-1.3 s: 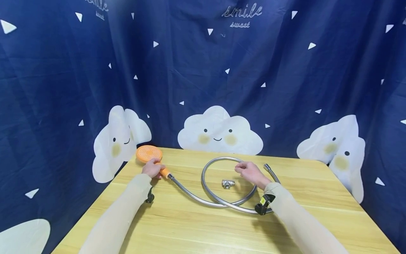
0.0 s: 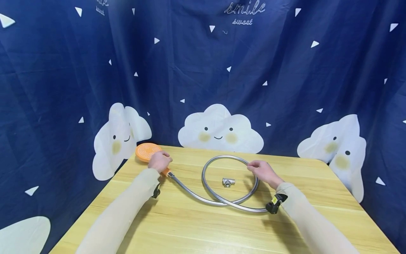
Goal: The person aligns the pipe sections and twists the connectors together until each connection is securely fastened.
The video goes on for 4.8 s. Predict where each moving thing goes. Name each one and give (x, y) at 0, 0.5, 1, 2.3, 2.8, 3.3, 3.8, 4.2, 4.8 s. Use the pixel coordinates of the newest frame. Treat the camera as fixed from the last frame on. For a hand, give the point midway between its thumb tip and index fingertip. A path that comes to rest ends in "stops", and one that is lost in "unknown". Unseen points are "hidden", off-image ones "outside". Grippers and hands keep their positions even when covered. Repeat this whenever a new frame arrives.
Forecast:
left hand: (169, 159) (175, 156) (184, 157) (201, 162) (205, 164) (211, 167) (213, 169) (216, 170) (224, 176)
right hand: (248, 167) (254, 167) (258, 168) (268, 170) (270, 171) (272, 172) stops

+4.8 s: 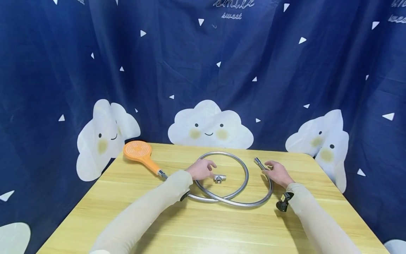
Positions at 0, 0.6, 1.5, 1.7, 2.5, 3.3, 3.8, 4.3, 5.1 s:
left hand: (215, 173) (218, 177) (218, 180) stops

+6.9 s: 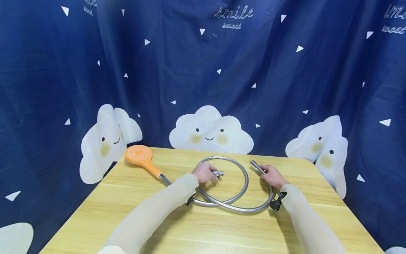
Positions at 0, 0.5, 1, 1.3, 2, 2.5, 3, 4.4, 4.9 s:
right hand: (259, 173) (257, 172) (257, 169) (256, 169) (252, 165) (247, 165) (243, 165) (231, 169) (229, 169)

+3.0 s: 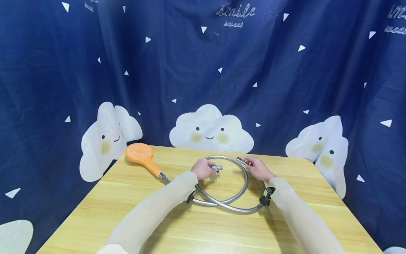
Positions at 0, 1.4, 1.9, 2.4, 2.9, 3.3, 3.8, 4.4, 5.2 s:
right hand: (243, 164) (231, 168) (229, 169) (229, 169) (230, 169) (227, 170) stops

